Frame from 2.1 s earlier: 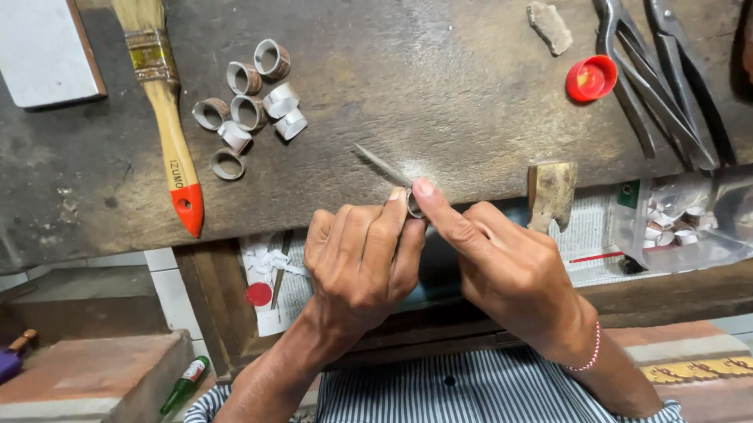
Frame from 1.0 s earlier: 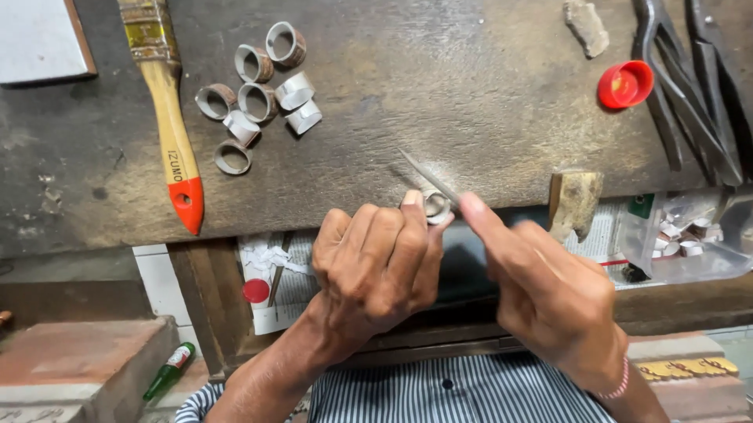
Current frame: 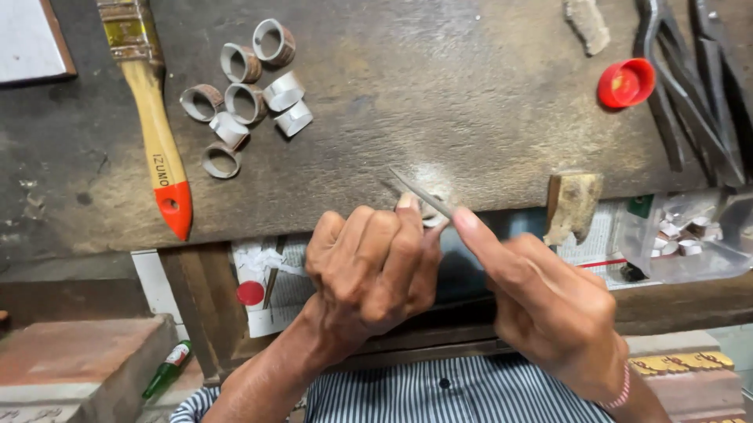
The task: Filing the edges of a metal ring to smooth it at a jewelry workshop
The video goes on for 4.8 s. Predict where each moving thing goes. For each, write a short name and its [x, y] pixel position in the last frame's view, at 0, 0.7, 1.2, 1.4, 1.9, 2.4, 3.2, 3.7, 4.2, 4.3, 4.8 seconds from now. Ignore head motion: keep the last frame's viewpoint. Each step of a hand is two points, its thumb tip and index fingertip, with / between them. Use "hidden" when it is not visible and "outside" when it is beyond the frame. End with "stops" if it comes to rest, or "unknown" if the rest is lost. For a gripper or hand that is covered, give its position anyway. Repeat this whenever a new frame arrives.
small metal needle file: [424, 194] [425, 181] [421, 182] [431, 200] [417, 176] [422, 174] [414, 169] [417, 168] [414, 178] [401, 168] [409, 162]
right hand: [509, 250]/[462, 225] [500, 240]/[467, 210] [496, 240]/[463, 207] [504, 250]/[473, 220] [500, 237]/[463, 202] [493, 249]/[463, 206] [493, 231]/[450, 195] [491, 234]/[459, 197] [495, 237]/[451, 206] [497, 227]/[443, 192] [496, 223]/[452, 186]

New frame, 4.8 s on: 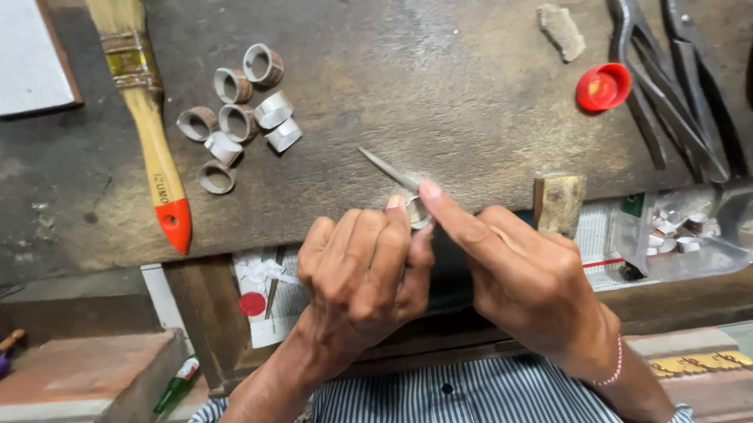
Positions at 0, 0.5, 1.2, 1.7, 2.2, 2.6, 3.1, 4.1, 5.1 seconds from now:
small metal needle file: [393, 172] [400, 174] [413, 200] [406, 189] [398, 184] [407, 200] [409, 194] [394, 187] [413, 206]
right hand: [479, 227]/[434, 193] [476, 232]/[440, 198] [499, 253]/[446, 225] [486, 246]/[441, 215] [480, 234]/[435, 209] [492, 254]/[443, 226] [494, 246]/[446, 221] [478, 244]/[436, 214] [505, 258]/[455, 232]

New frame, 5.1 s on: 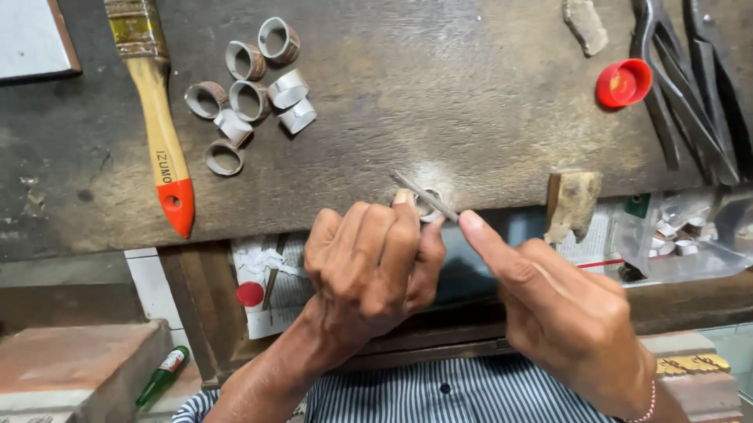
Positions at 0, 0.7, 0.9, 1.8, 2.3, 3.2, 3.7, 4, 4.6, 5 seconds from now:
wide silver ring: [428, 206] [455, 244] [463, 250] [466, 251] [452, 248] [445, 239] stops
small metal needle file: [427, 196] [486, 202] [504, 208] [477, 221] [462, 224] [559, 169] stops
left hand: [437, 219]/[411, 202] [461, 269]/[447, 237] [468, 279]/[459, 246] [464, 292]/[464, 247] [459, 287]/[446, 250] [449, 260]/[444, 218] stops
right hand: [517, 251]/[471, 223] [481, 247]/[472, 227] [483, 247]/[484, 234] [475, 252]/[473, 241] [470, 258]/[471, 236] [579, 208]/[572, 182] stops

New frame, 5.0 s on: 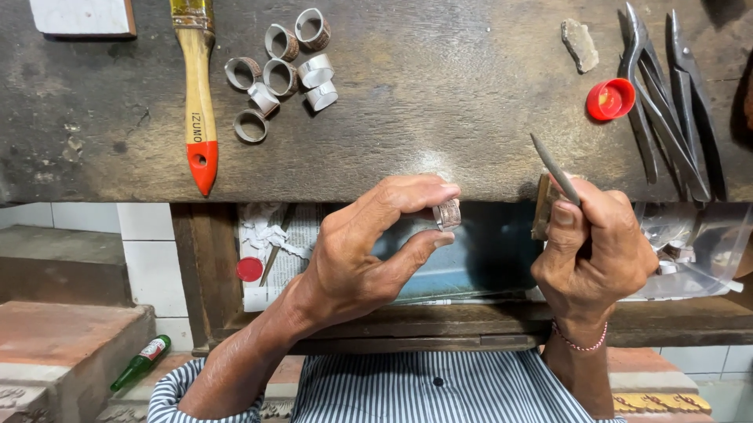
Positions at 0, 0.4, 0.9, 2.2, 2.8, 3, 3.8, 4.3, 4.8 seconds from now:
wide silver ring: [447, 214] [447, 214] [447, 212] [440, 209] [435, 207] [427, 210] [408, 211] [419, 211] [425, 211]
left hand: [451, 232]/[448, 196] [450, 232]/[448, 193] [453, 232]/[449, 194] [436, 223]/[440, 188] [428, 217]/[436, 186] [435, 216]/[432, 181] [419, 199]/[421, 185] [431, 231]/[430, 186] [414, 222]/[424, 195]

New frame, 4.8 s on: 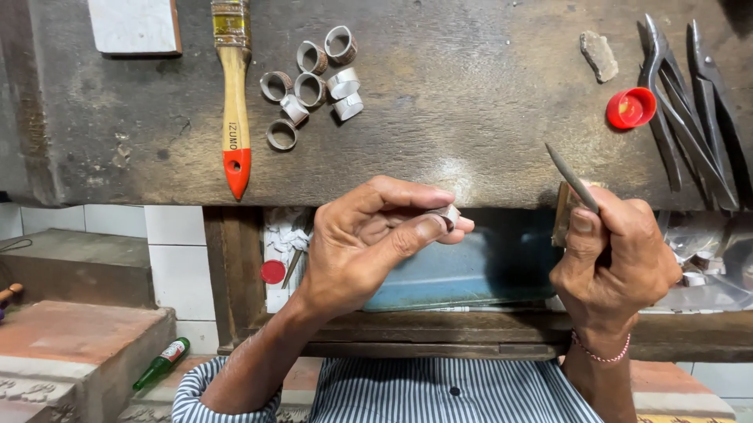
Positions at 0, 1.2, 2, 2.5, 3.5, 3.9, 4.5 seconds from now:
wide silver ring: [447, 217] [422, 194] [424, 192] [445, 208] [449, 196] [451, 194] [452, 189]
small metal needle file: [572, 177] [572, 180] [569, 179] [566, 182] [482, 187] [474, 191] [462, 193]
left hand: [437, 228]/[447, 202] [428, 225]/[434, 172] [442, 223]/[426, 169] [462, 225]/[440, 189] [456, 206]/[436, 184] [465, 209]/[438, 183] [465, 201]/[438, 183]
right hand: [588, 208]/[590, 192] [591, 207]/[588, 193] [588, 208]/[587, 192] [588, 210]/[585, 189] [503, 251]/[506, 216] [509, 253]/[502, 215] [513, 253]/[494, 218]

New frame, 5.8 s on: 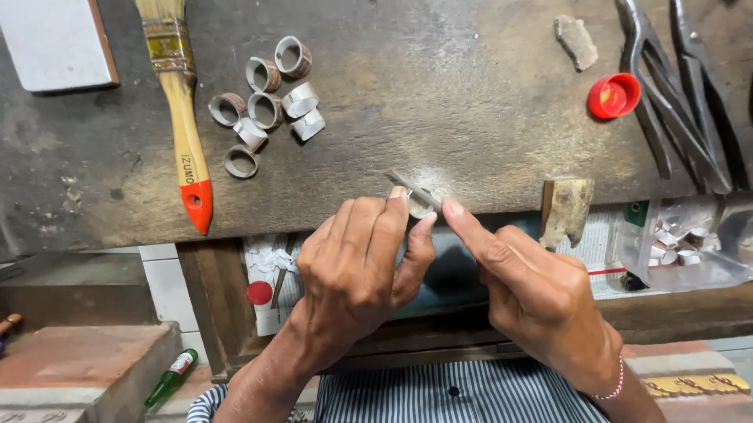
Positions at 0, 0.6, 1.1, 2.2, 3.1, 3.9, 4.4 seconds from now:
small metal needle file: [416, 192] [418, 195] [432, 204] [422, 195] [421, 192] [430, 198] [423, 196]
left hand: [426, 216]/[404, 201] [431, 217]/[405, 205] [431, 216]/[407, 200] [426, 210]/[410, 214] [420, 210]/[409, 210] [411, 220]/[399, 210] [420, 213]/[403, 213]
right hand: [495, 242]/[457, 212] [479, 251]/[454, 217] [498, 257]/[468, 226] [490, 256]/[457, 219] [501, 249]/[450, 218] [498, 259]/[463, 227] [487, 256]/[458, 222]

